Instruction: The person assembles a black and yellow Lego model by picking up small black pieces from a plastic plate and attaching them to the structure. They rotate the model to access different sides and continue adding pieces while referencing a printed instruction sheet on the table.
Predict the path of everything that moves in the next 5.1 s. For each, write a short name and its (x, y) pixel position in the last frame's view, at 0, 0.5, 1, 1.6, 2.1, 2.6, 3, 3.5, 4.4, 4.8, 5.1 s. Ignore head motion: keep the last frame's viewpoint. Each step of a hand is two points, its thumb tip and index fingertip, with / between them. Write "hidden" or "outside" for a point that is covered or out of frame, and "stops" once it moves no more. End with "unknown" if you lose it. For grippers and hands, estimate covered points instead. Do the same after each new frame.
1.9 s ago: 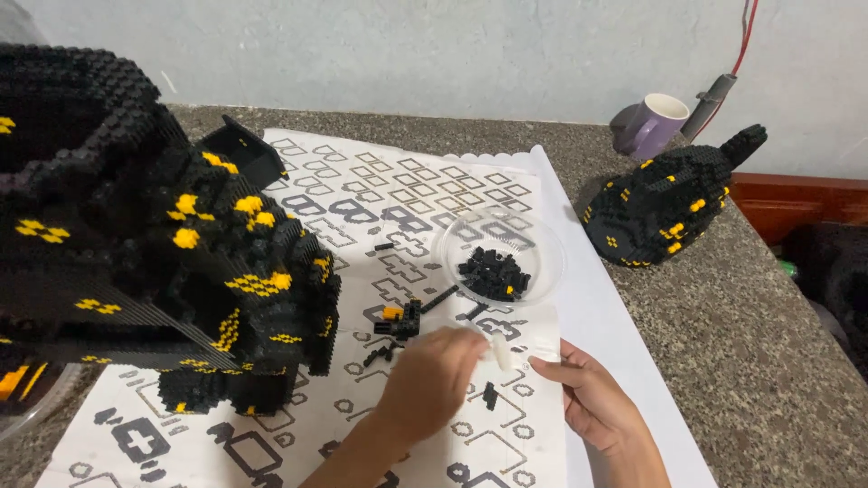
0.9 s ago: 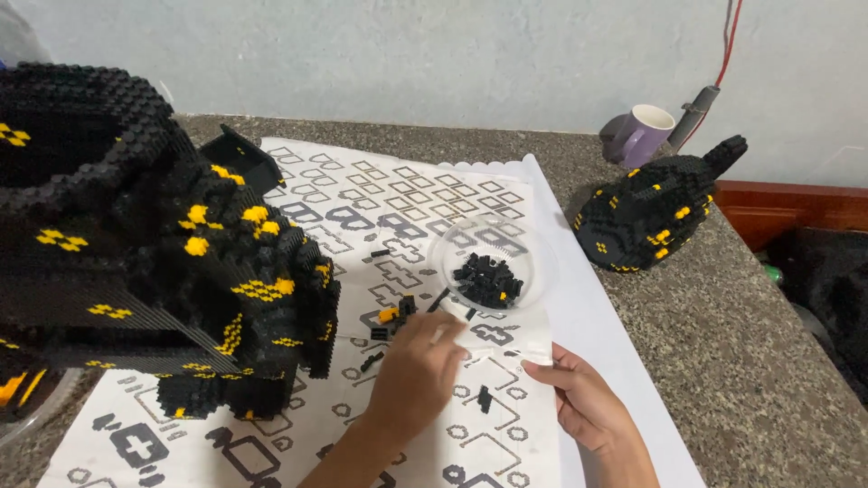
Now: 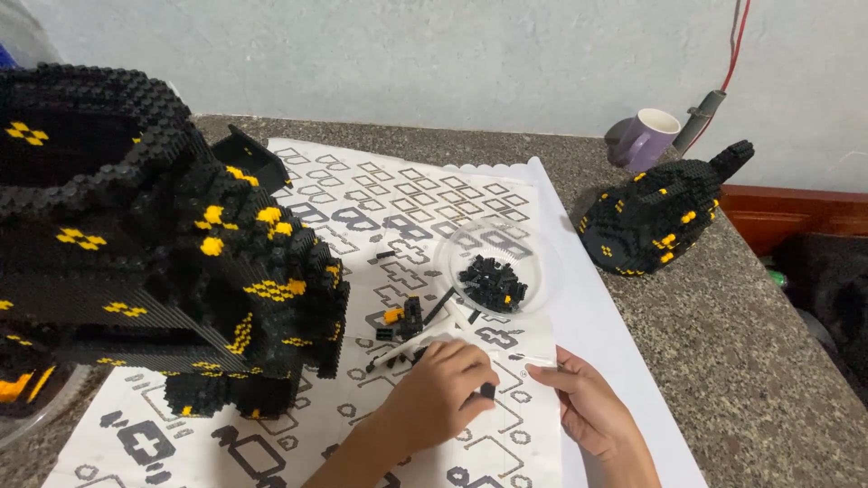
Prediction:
black Lego sub-assembly: (411, 317) (411, 317) (411, 317) (421, 320) (449, 333) (470, 359) (468, 354) (464, 348) (460, 337) (462, 332) (469, 335)
clear plastic bowl of black bricks: (496, 268) (496, 268) (496, 268) (496, 272) (471, 253) stops
left hand: (493, 402)/(491, 388) (500, 397)/(499, 358) (455, 349)/(469, 329) (421, 331)/(432, 293) (450, 343)/(462, 318) (463, 368)/(486, 344) (463, 400)/(493, 376) (469, 356)/(484, 334) (469, 360)/(476, 318) (464, 358)/(480, 310) (467, 359)/(484, 313)
right hand: (528, 367)/(521, 352) (540, 355)/(537, 336) (540, 350)/(555, 325) (533, 332)/(570, 290) (531, 335)/(545, 301) (524, 347)/(519, 311) (520, 349)/(518, 311) (521, 349)/(518, 310) (504, 358)/(501, 339) (487, 365)/(482, 337) (488, 359)/(492, 332)

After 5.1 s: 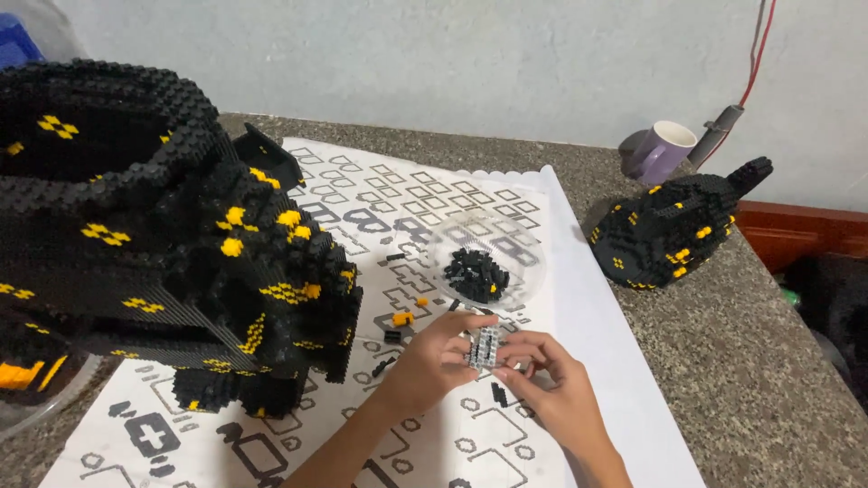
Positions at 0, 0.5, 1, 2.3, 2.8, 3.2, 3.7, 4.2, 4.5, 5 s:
black Lego sub-assembly: (484, 347) (488, 354) (491, 351) (423, 302) (411, 302) (438, 302) (474, 324) (484, 341) (489, 339) (495, 335)
left hand: (477, 369)/(496, 323) (488, 379)/(509, 330) (487, 370)/(502, 328) (425, 313)/(430, 291) (410, 314)/(416, 285) (448, 328)/(439, 282) (482, 351)/(477, 299) (485, 370)/(488, 307) (494, 371)/(492, 307) (493, 363)/(492, 325)
right hand: (498, 369)/(503, 343) (501, 367)/(507, 325) (501, 365)/(503, 329) (523, 346)/(517, 328) (532, 340)/(524, 326) (578, 307)/(574, 299) (494, 327)/(483, 314) (499, 330)/(490, 313) (507, 330)/(494, 312) (515, 329)/(506, 314)

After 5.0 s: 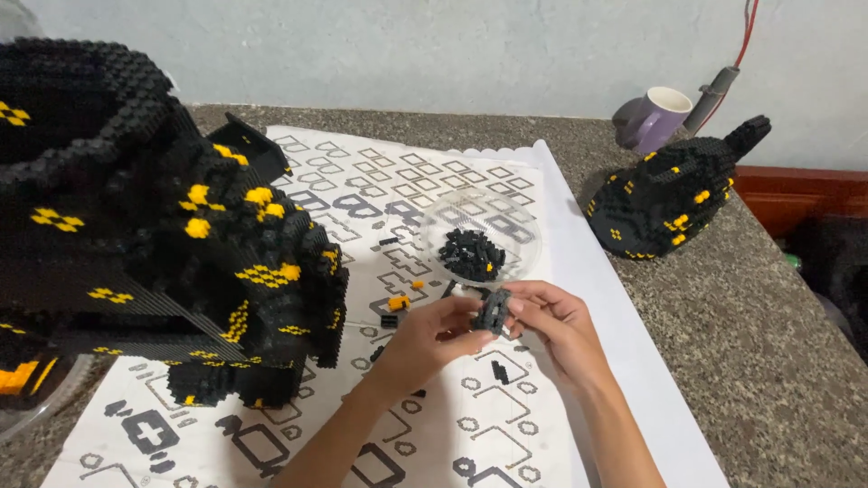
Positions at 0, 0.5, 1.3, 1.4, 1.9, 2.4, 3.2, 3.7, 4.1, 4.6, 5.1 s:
black Lego sub-assembly: (492, 312) (495, 310) (499, 313) (503, 325) (510, 348) (457, 312) (408, 279) (417, 274) (424, 264) (460, 283) (472, 296)
clear plastic bowl of black bricks: (480, 240) (480, 240) (480, 240) (480, 240) (480, 240) (485, 236) (522, 235) (543, 231) (538, 233) (529, 233) (537, 202)
white plastic brick tool: hidden hidden hidden (433, 320) (433, 320) (368, 341) hidden hidden hidden hidden (357, 303)
long thin black Lego strip: (443, 294) (443, 294) (443, 294) (443, 294) (443, 294) (401, 278) hidden hidden hidden hidden hidden
black L-shaped Lego strip: (481, 293) (481, 293) (481, 293) (481, 293) (481, 293) (430, 268) (374, 259) stops
left hand: (491, 340)/(490, 302) (490, 334)/(487, 325) (486, 337)/(486, 323) (499, 351)/(487, 351) (512, 372)/(491, 363) (462, 334)/(443, 305) (416, 296)/(402, 294) (420, 291)/(407, 285) (423, 285)/(420, 279) (445, 300)/(447, 288) (457, 308)/(464, 299)
right hand: (513, 306)/(504, 291) (514, 303)/(504, 294) (522, 299)/(510, 298) (520, 306)/(507, 305) (509, 296)/(499, 277) (517, 288)/(507, 276) (545, 278)/(550, 276) (552, 276)/(562, 269) (549, 279)/(557, 272) (539, 288)/(546, 270) (520, 297)/(515, 291)

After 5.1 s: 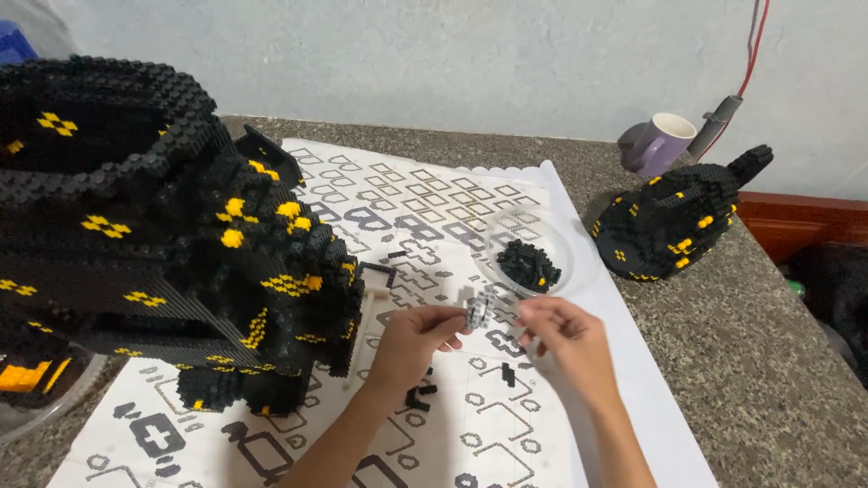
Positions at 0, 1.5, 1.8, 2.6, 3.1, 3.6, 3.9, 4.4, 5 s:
black Lego sub-assembly: (477, 310) (407, 265) (410, 271) (476, 306) stops
left hand: (462, 322)/(469, 313) (396, 284)/(402, 278) (394, 287)/(402, 282) (455, 310)/(463, 320) (461, 314)/(467, 324) (458, 311)/(465, 317) stops
right hand: (525, 313)/(519, 307) (564, 313)/(535, 300) (564, 316)/(531, 302) (535, 320)/(503, 300) (534, 329)/(498, 304) (531, 334)/(494, 315) (530, 334)/(492, 316) (530, 335)/(490, 318) (524, 340)/(486, 328)

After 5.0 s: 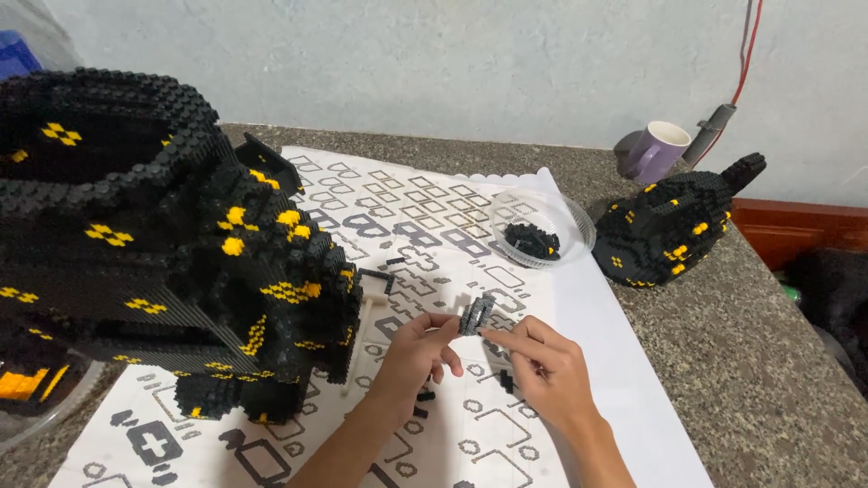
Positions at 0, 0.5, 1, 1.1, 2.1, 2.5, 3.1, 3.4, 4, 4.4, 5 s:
black Lego sub-assembly: (476, 314) (477, 315) (478, 317) (482, 320) (485, 326) (487, 322) (494, 330) (525, 310) (550, 304) (561, 305) (552, 307)
left hand: (459, 318)/(463, 325) (458, 320)/(463, 327) (460, 323)/(463, 329) (463, 328)/(466, 334) (478, 340)/(467, 337) (477, 339)/(470, 330) (487, 354)/(488, 336) (481, 344)/(485, 338) (475, 344)/(482, 354) (506, 403)/(506, 378) (496, 386)/(494, 383)
right hand: (522, 347)/(484, 336) (523, 346)/(484, 335) (526, 343)/(487, 334) (529, 344)/(490, 336) (529, 343)/(495, 337) (513, 324)/(507, 301) (511, 324)/(501, 309) (547, 307)/(543, 297) (572, 299)/(568, 296) (582, 297)/(577, 293) (572, 300)/(566, 295)

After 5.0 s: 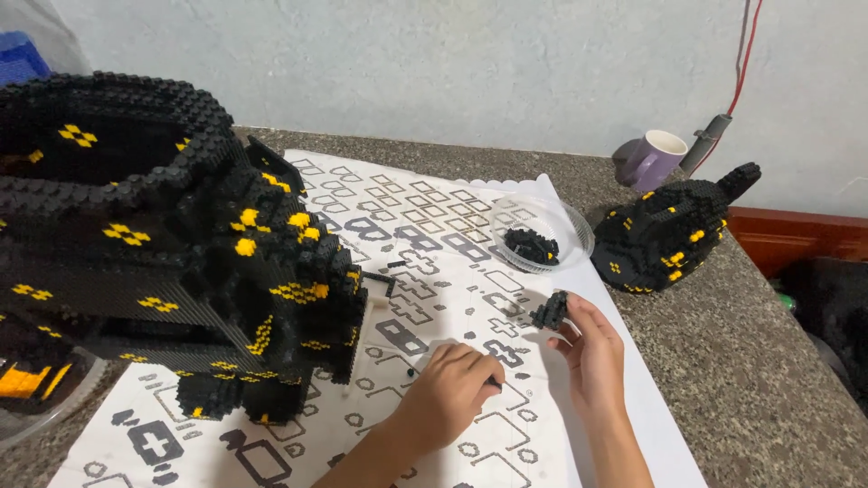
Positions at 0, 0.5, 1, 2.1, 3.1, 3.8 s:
black Lego sub-assembly: (551, 310) (544, 313) (509, 334) (558, 321) (534, 326) (535, 323)
left hand: (495, 388)/(493, 384) (492, 377)/(494, 369) (492, 370)/(491, 353) (474, 409)/(477, 388) (446, 447)/(442, 374) (452, 444)/(445, 376)
right hand: (570, 304)/(564, 298) (564, 304)/(551, 298) (521, 316)/(508, 320) (573, 305)/(562, 304) (548, 309)/(540, 306) (551, 309)/(540, 307)

